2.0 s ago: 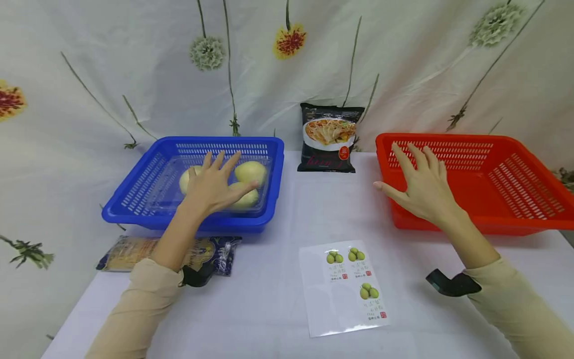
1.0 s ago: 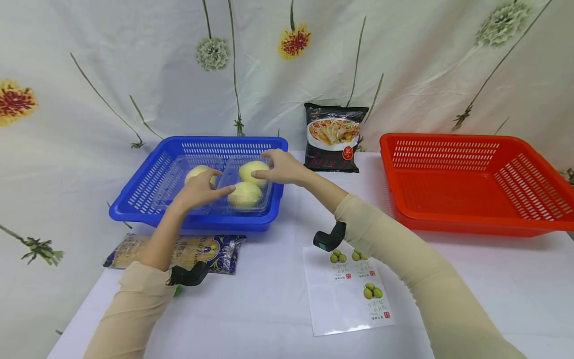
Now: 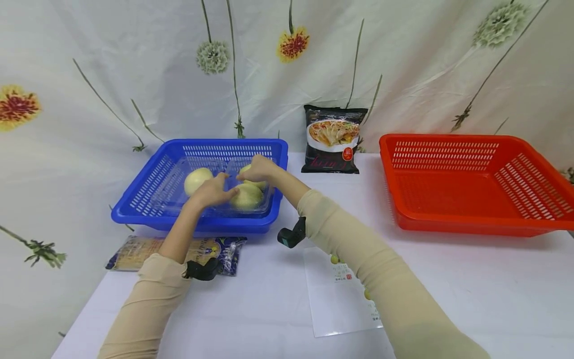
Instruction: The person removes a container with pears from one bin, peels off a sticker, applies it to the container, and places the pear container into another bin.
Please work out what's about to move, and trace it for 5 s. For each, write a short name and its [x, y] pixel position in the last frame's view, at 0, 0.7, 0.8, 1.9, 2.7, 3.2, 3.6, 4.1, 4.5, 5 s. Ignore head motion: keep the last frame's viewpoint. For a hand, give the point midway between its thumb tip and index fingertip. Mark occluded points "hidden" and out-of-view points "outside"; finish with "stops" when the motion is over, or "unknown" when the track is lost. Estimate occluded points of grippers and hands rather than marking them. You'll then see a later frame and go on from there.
clear plastic container with two pears: [248, 188] [248, 188] [248, 188] [242, 174] [277, 161] [319, 164] [337, 173] [336, 181] [337, 184] [334, 186]
left hand: [222, 182] [213, 181] [213, 181] [203, 168] [237, 157] [281, 163] [299, 173] [300, 181] [301, 185] [298, 187]
right hand: [236, 169] [237, 167] [238, 166] [249, 153] [289, 147] [331, 153] [347, 163] [345, 175] [345, 177] [341, 179]

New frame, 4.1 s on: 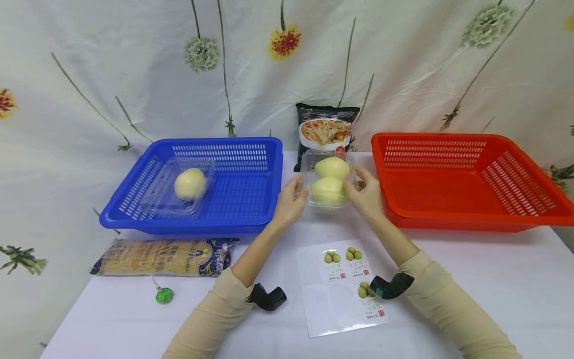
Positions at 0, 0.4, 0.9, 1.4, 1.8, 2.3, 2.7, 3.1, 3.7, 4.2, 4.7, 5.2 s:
clear plastic container with two pears: [329, 181] [330, 183] [327, 186] [329, 191] [328, 191] [326, 194] [321, 197] [320, 198] [320, 197] [321, 196] [323, 197] [327, 199]
left hand: [293, 181] [294, 185] [291, 186] [295, 193] [296, 196] [291, 205] [282, 204] [282, 207] [294, 214] [289, 208] [282, 198] [284, 193]
right hand: [338, 174] [338, 177] [334, 178] [337, 184] [337, 186] [338, 191] [333, 198] [344, 181] [338, 178] [344, 186] [347, 197] [348, 203]

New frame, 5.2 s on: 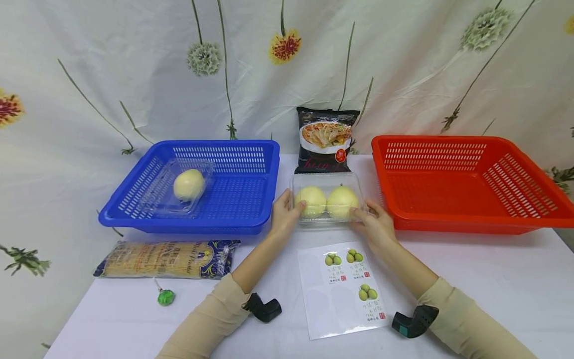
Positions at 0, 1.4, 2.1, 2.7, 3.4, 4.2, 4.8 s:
left hand: [285, 195] [323, 255] [326, 250] [327, 241] [328, 240] [329, 240] [323, 239]
right hand: [348, 205] [351, 230] [346, 240] [336, 244] [341, 248] [345, 252] [342, 262]

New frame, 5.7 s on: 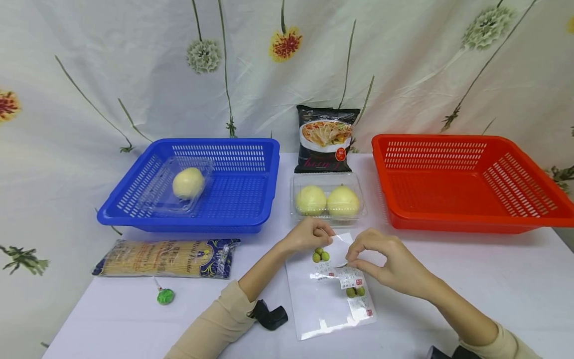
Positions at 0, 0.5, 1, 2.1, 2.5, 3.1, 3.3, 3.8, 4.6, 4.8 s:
pear label sticker: [349, 276] [347, 243] [339, 215] [330, 186] stops
left hand: [321, 239] [328, 220] [317, 207] [311, 189] stops
right hand: [339, 262] [339, 234] [335, 205] [320, 189] stops

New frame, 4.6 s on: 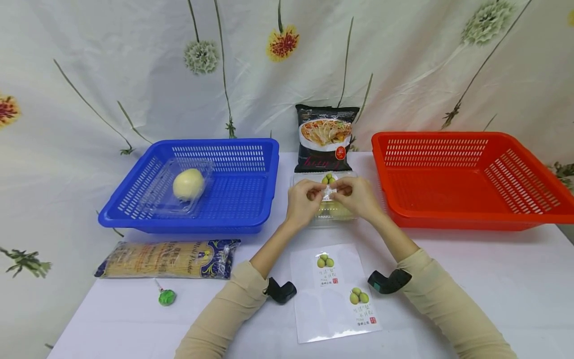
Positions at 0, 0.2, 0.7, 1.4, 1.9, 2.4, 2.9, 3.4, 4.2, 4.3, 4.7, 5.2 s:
clear plastic container with two pears: [327, 200] [327, 200] [327, 200] [327, 200] [327, 200] [327, 200] [327, 201] [328, 201] [329, 205] [330, 206] [327, 205] [329, 186]
pear label sticker: [329, 186] [329, 187] [326, 188] [326, 189] [328, 189] [327, 190] [327, 190] [328, 190] [328, 193] [329, 193] [326, 193] [327, 173]
left hand: [311, 190] [311, 191] [312, 192] [310, 188] [310, 183] [309, 183] [303, 178] [302, 178] [294, 189] [295, 192] [296, 198] [294, 180]
right hand: [320, 192] [320, 192] [317, 194] [318, 190] [317, 186] [321, 188] [323, 204] [331, 228] [329, 222] [329, 220] [334, 212] [341, 189]

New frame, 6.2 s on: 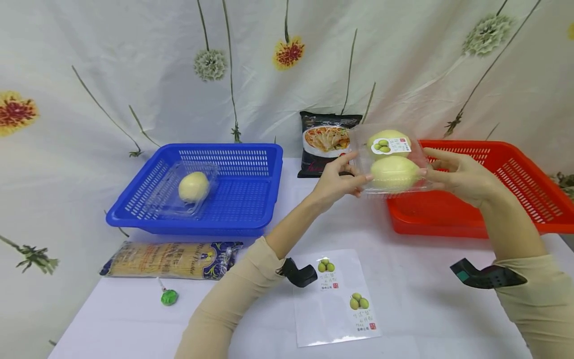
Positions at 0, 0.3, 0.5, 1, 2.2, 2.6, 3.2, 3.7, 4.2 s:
clear plastic container with two pears: [390, 162] [404, 162] [411, 161] [424, 159] [430, 183] [428, 189] [425, 195] stops
pear label sticker: [391, 146] [404, 144] [411, 143] [427, 142] [424, 166] [423, 172] [421, 177] [419, 181] [420, 186]
left hand: [353, 165] [367, 164] [374, 162] [392, 160] [400, 186] [402, 182] [423, 185] [397, 174] [325, 171]
right hand: [406, 161] [421, 159] [428, 158] [437, 156] [444, 176] [439, 184] [434, 197] [420, 180] [365, 169]

